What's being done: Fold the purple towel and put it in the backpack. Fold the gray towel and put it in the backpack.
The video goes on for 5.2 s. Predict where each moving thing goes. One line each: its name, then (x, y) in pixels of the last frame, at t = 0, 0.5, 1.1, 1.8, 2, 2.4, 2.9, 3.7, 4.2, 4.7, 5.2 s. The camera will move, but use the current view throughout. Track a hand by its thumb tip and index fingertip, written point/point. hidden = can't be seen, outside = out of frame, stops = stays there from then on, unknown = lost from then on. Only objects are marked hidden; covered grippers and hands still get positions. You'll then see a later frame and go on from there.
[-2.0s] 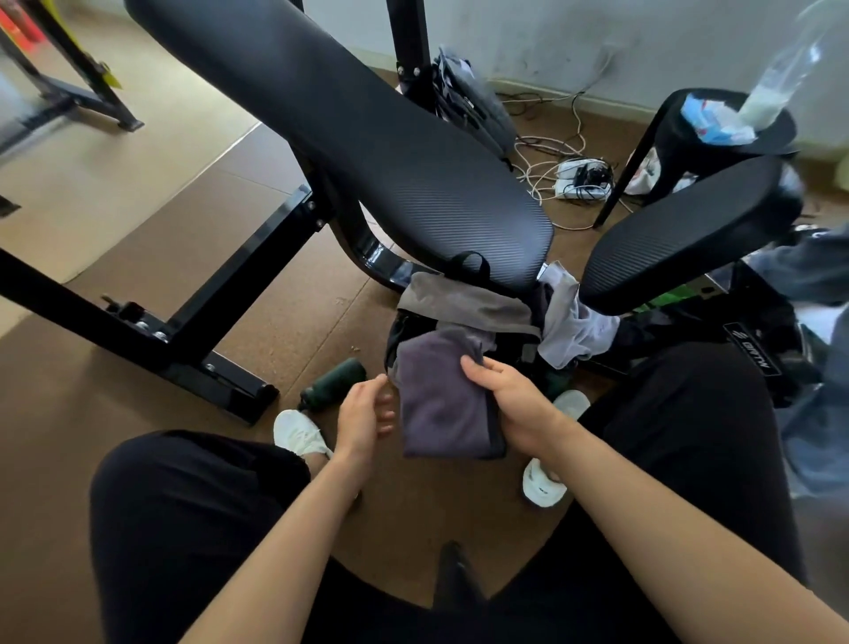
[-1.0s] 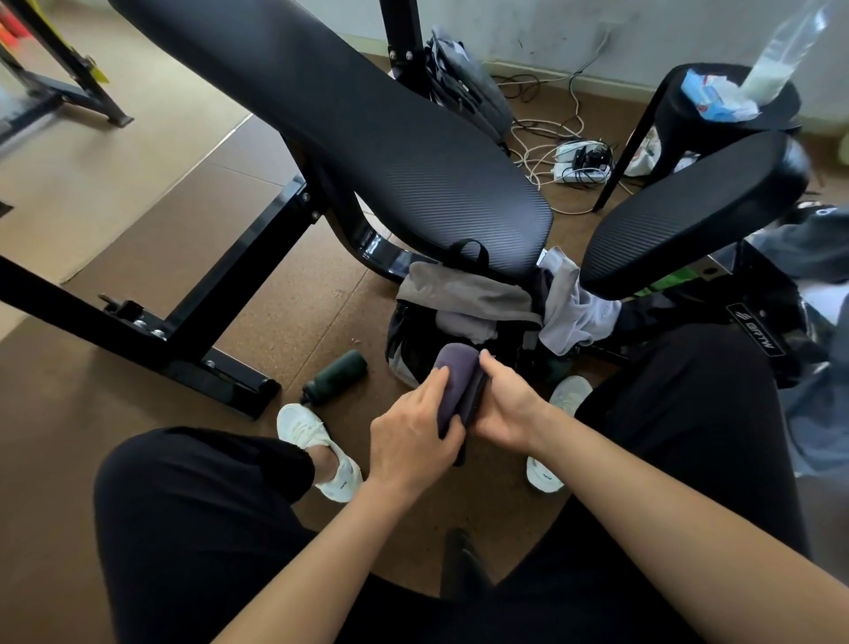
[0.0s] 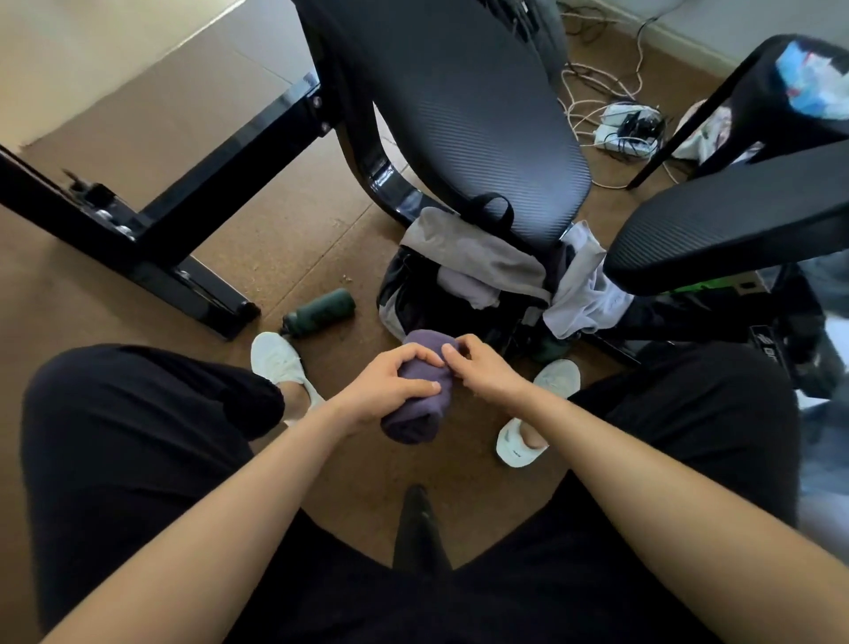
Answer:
purple towel: (421, 388) (429, 310) (468, 267) (475, 273) (476, 256) hidden hidden hidden hidden hidden hidden
light gray towel: (584, 285) (584, 285) (584, 285) (584, 285) (584, 285) (584, 285) (577, 286) (499, 328) (438, 402) (443, 377) (379, 401)
left hand: (438, 385)/(442, 367) (435, 317)/(434, 310) (483, 284)/(449, 256) (472, 296)/(454, 280) (449, 313)/(452, 309) (455, 293)/(464, 306) (458, 338)/(467, 343) (487, 371)/(486, 286) (392, 385)/(422, 369) (409, 356)/(417, 355) (411, 343)/(411, 364)
right hand: (441, 344)/(449, 346) (507, 296)/(503, 275) (519, 222)/(513, 214) (515, 226)/(502, 212) (507, 248)/(489, 240) (528, 274)/(520, 275) (583, 295)/(580, 292) (543, 319)/(564, 326) (472, 361)/(483, 369) (478, 359)/(480, 356) (399, 413)/(414, 394)

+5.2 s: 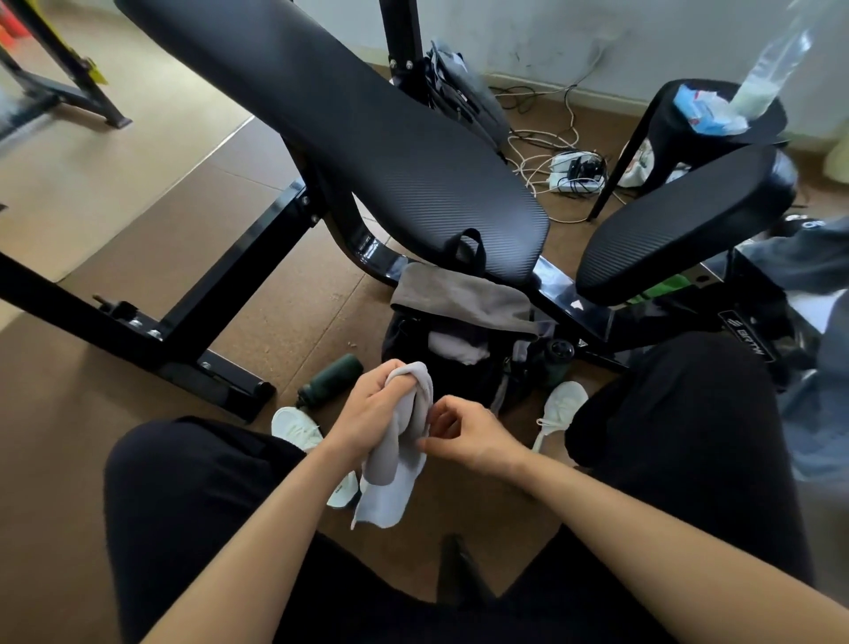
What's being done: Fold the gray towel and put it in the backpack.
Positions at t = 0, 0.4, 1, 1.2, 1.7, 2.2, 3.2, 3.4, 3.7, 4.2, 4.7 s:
light gray towel: (398, 445) (399, 397) (404, 409) (400, 400) (405, 397) (407, 403) (422, 407) (432, 407) (436, 419) (440, 419) (450, 435)
left hand: (414, 374)/(418, 393) (367, 353)/(389, 354) (316, 338)/(328, 346) (313, 339)/(323, 355) (300, 334)/(309, 352) (274, 331)/(278, 357) (356, 370)/(352, 400) (355, 367)/(367, 381) (397, 380)/(406, 385) (418, 385)/(424, 379) (457, 408)/(452, 383)
right hand: (415, 442)/(426, 424) (436, 406)/(436, 412) (482, 404)/(465, 390) (500, 406)/(478, 405) (499, 381)/(493, 390) (475, 409)/(507, 410) (497, 341)/(504, 366) (496, 346)/(488, 366) (451, 389)/(461, 390) (442, 389)/(442, 391) (451, 384)/(453, 383)

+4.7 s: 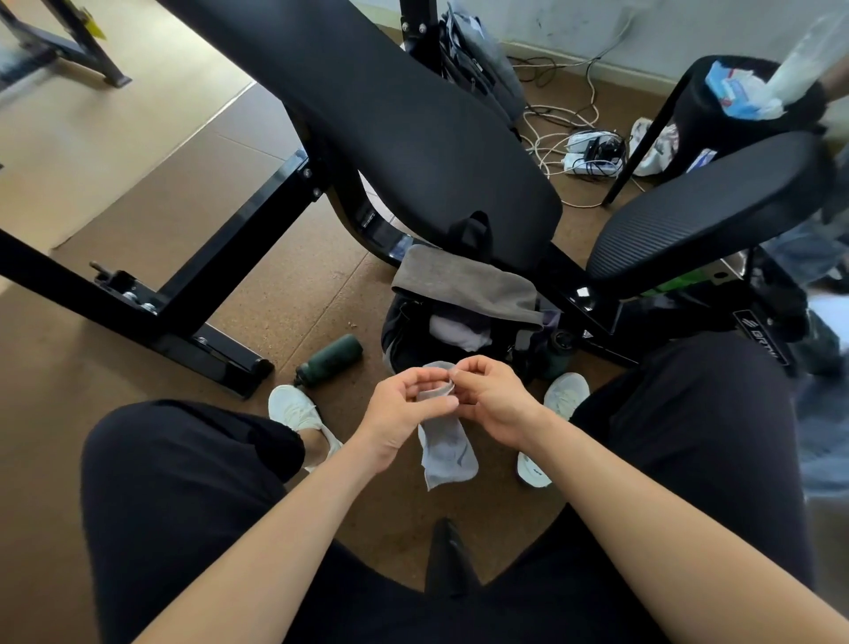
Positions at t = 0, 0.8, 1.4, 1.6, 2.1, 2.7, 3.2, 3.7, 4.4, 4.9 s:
light gray towel: (444, 432) (405, 414) (372, 389) (366, 397) (363, 393) (366, 395) (388, 378) (406, 385) (413, 386) (422, 388)
left hand: (454, 402)/(450, 376) (380, 370)/(401, 362) (348, 349)/(369, 341) (350, 350)/(366, 339) (332, 337)/(338, 330) (336, 333)/(339, 326) (313, 328)/(322, 316) (309, 350)/(324, 335) (309, 350)/(316, 345) (330, 347)/(327, 353)
right hand: (449, 376)/(451, 376) (440, 413)/(437, 409) (406, 419)/(396, 380) (388, 419)/(381, 382) (415, 442)/(411, 436) (401, 423)/(407, 423) (496, 392)/(494, 390) (517, 340)/(509, 337) (493, 359)/(504, 357) (496, 340)/(507, 347)

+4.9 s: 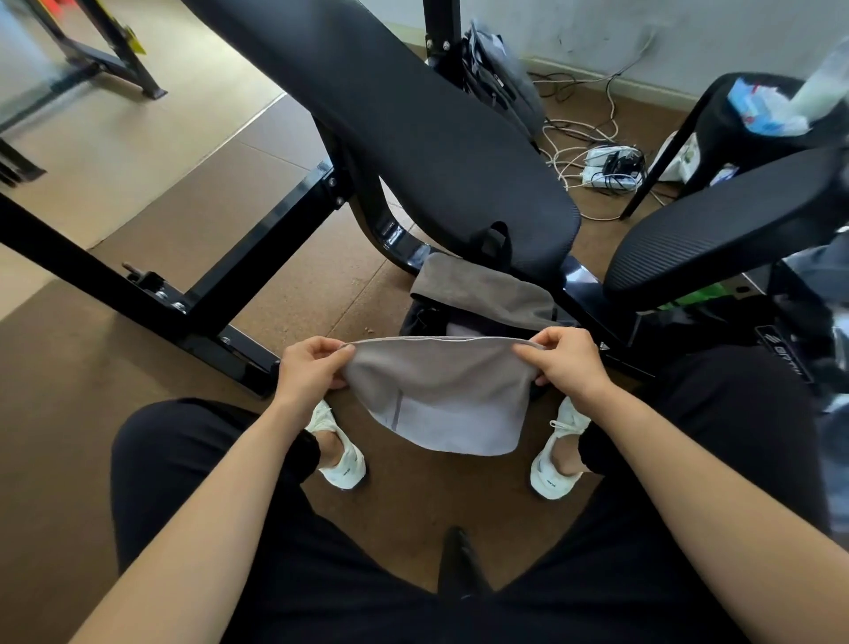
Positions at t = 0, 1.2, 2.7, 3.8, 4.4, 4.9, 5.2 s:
light gray towel: (440, 392) (461, 418) (444, 409) (485, 390) (531, 344) (536, 347) (504, 375)
left hand: (352, 349)/(349, 354) (435, 378)/(447, 375) (408, 367)/(417, 364) (461, 424)/(468, 393) (431, 410)/(437, 409) (449, 400)/(432, 360) (454, 430)/(449, 402)
right hand: (515, 346)/(525, 354) (456, 385)/(450, 368) (494, 391)/(483, 387) (486, 347)/(476, 356) (595, 270)/(596, 302) (541, 300)/(526, 304) (553, 284)/(537, 293)

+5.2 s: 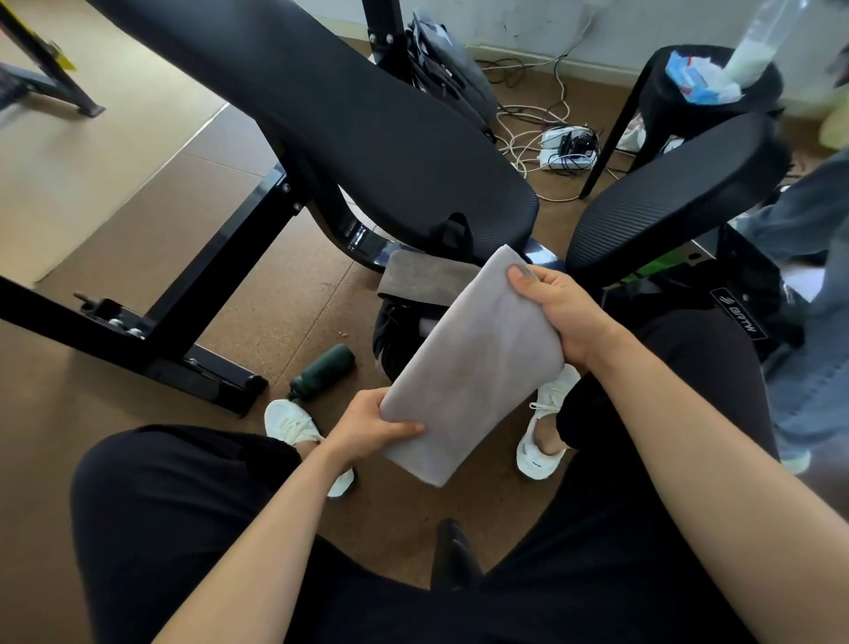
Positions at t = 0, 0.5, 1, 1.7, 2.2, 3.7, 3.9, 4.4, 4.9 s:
light gray towel: (471, 365) (439, 348) (424, 369) (428, 395) (424, 406) (421, 367) (432, 387) (431, 387) (404, 388)
left hand: (429, 426)/(423, 398) (366, 357)/(360, 351) (367, 356)/(361, 351) (400, 364)/(426, 364) (413, 377)/(436, 367) (425, 388)/(399, 344) (418, 383)/(432, 387) (450, 405)/(417, 340) (423, 392)/(414, 364)
right hand: (508, 270)/(494, 281) (518, 281)/(542, 309) (474, 312)/(488, 343) (408, 384)/(420, 364) (416, 391)/(418, 377) (422, 360)/(404, 370) (425, 362)/(416, 371) (441, 352)/(422, 362) (460, 361)/(458, 336)

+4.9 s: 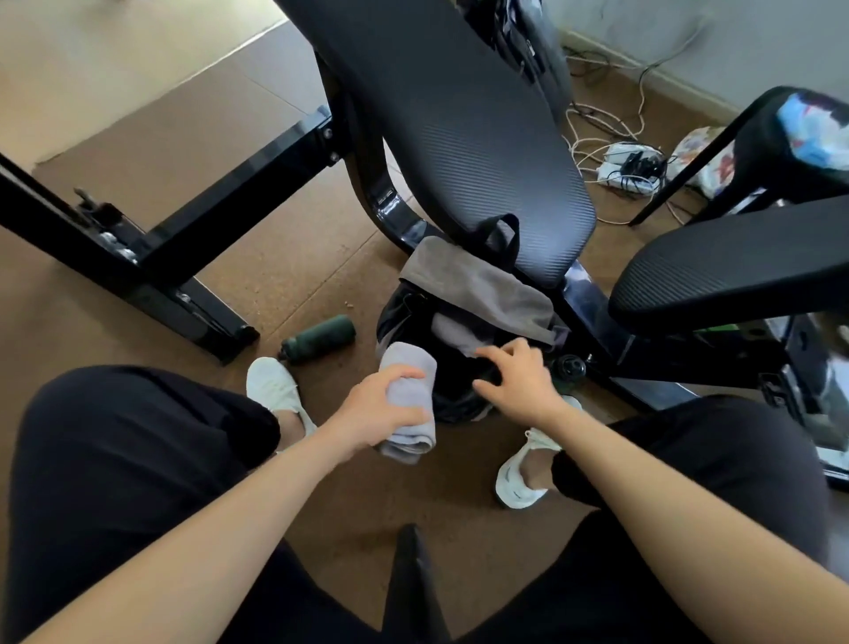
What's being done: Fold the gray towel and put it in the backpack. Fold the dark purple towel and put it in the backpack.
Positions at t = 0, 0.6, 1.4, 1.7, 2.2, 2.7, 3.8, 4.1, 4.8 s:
light gray towel: (407, 398) (444, 353) (464, 327) stops
black and gray backpack: (464, 325) (467, 306) (475, 298) (474, 296) (471, 303) (477, 310) (481, 323) (486, 319) (466, 317)
dark purple towel: hidden hidden hidden hidden hidden (556, 316) (547, 306) (562, 309) (544, 345)
left hand: (427, 409)/(425, 374) (458, 346)/(442, 327) (468, 360)/(483, 320) (477, 340)/(477, 315) (478, 312)/(476, 312) (471, 301)/(467, 305) (442, 291)/(438, 293) (458, 296)/(456, 297) (477, 333)/(475, 293)
right hand: (474, 381)/(478, 352) (511, 309)/(498, 276) (520, 296)/(497, 258) (524, 297)/(499, 257) (517, 324)/(495, 327) (562, 339)/(561, 330) (554, 323)/(547, 318) (553, 315)/(554, 307) (557, 292)/(559, 271)

